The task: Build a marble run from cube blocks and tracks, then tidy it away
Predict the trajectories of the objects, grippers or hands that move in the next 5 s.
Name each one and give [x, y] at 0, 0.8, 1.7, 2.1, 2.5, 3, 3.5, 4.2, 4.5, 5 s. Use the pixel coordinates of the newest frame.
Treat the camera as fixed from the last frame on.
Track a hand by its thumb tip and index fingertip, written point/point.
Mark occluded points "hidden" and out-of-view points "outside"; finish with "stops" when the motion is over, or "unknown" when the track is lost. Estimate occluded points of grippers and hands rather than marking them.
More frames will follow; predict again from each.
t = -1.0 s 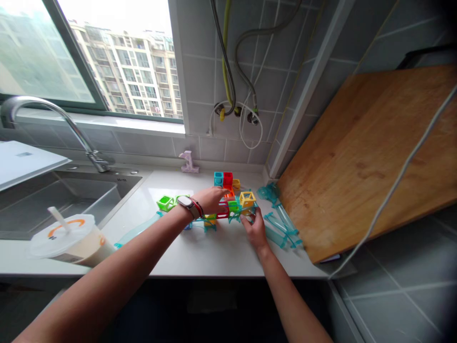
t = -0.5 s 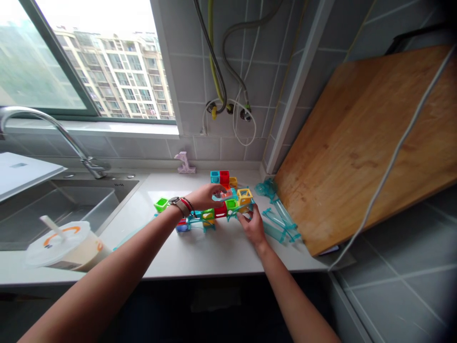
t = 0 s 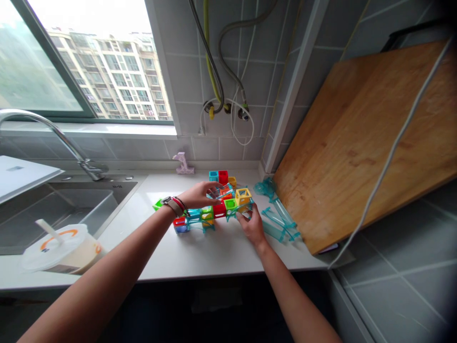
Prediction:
curved translucent teal track: [222, 192] [216, 184] [206, 201] [209, 196] stops
left hand: [222, 203]/[224, 190] [220, 194]/[222, 179] [212, 214]/[214, 201] [184, 218]/[194, 200] [185, 219]/[195, 201] [187, 219]/[195, 206] [186, 219]/[196, 204] [206, 211]/[203, 203] [206, 212]/[203, 203] [227, 211]/[228, 200]

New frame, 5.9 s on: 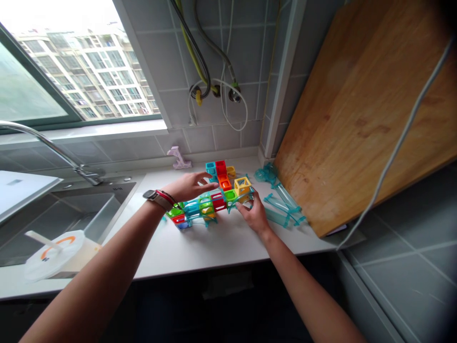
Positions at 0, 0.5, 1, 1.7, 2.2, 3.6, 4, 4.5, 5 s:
left hand: [218, 186]/[214, 180] [173, 219]/[162, 201] [183, 225]/[183, 215] [182, 224]/[185, 212] [183, 226]/[184, 211] [184, 228]/[182, 212] [183, 229]/[178, 209] [181, 228]/[172, 205] [180, 229]/[174, 207]
right hand: [237, 204]/[247, 186] [237, 204]/[244, 190] [237, 203]/[244, 190] [236, 204]/[244, 190] [237, 204]/[244, 192] [238, 203]/[246, 192] [238, 204]/[246, 190] [260, 229]/[272, 206] [246, 241]/[243, 232]

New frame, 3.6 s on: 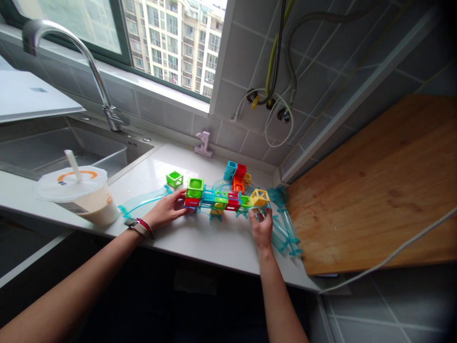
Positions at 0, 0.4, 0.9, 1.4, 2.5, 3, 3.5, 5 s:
left hand: [194, 211]/[194, 195] [192, 211]/[192, 190] [190, 210]/[188, 184] [188, 210]/[189, 187] [189, 210]/[191, 190] [190, 210]/[191, 189] [191, 211]/[195, 197] [194, 216]/[195, 190]
right hand: [251, 210]/[259, 203] [250, 211]/[260, 202] [263, 243]/[280, 227] [250, 249]/[248, 239] [235, 215]/[228, 192] [235, 210]/[233, 200] [235, 211]/[234, 200] [219, 208]/[211, 194]

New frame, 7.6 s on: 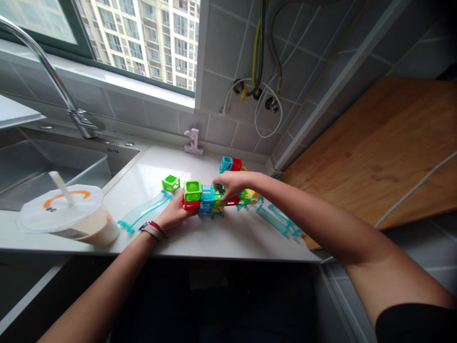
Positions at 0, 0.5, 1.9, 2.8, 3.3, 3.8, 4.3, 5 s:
green cube block: [171, 184] [171, 184] [171, 184] [170, 180] [176, 155] [196, 177] stops
left hand: [203, 209]/[201, 194] [202, 209]/[200, 193] [173, 208]/[168, 202] [180, 176]/[176, 170] [184, 155]/[176, 143] [205, 187]/[204, 167] [197, 195]/[197, 164] [195, 195]/[198, 167]
right hand: [222, 206]/[220, 192] [224, 198]/[214, 175] [261, 220]/[255, 219] [259, 221]/[253, 220] [259, 221]/[253, 220] [261, 221]/[254, 221] [261, 221]/[254, 221] [256, 211]/[255, 206]

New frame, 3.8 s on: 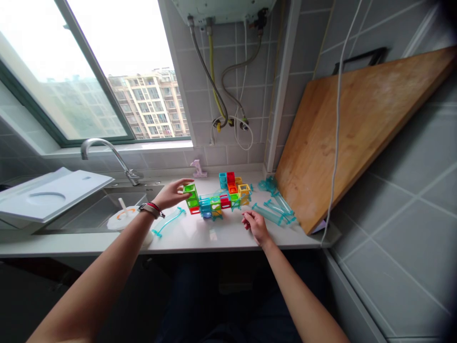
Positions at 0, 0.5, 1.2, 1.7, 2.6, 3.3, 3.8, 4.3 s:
left hand: [195, 195]/[196, 183] [193, 202]/[193, 182] [191, 202]/[194, 184] [192, 205]/[190, 183] [198, 205]/[197, 195] [199, 207]/[195, 198] stops
right hand: [245, 213]/[243, 215] [245, 213]/[242, 215] [244, 208]/[246, 205] [244, 208]/[244, 208] [213, 201]/[211, 193] [216, 202]/[211, 196] stops

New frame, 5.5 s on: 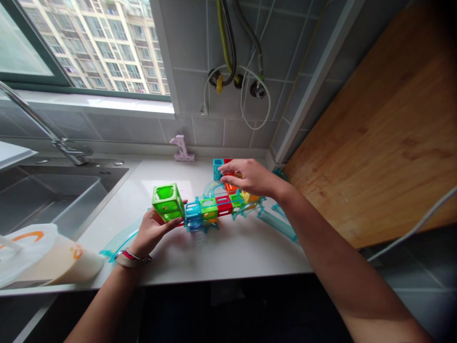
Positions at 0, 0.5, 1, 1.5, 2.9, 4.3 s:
right hand: [224, 182]/[218, 174] [232, 204]/[226, 199] [231, 203]/[225, 198] [231, 203]/[224, 197] [235, 202]/[227, 195] [272, 184]/[264, 181]

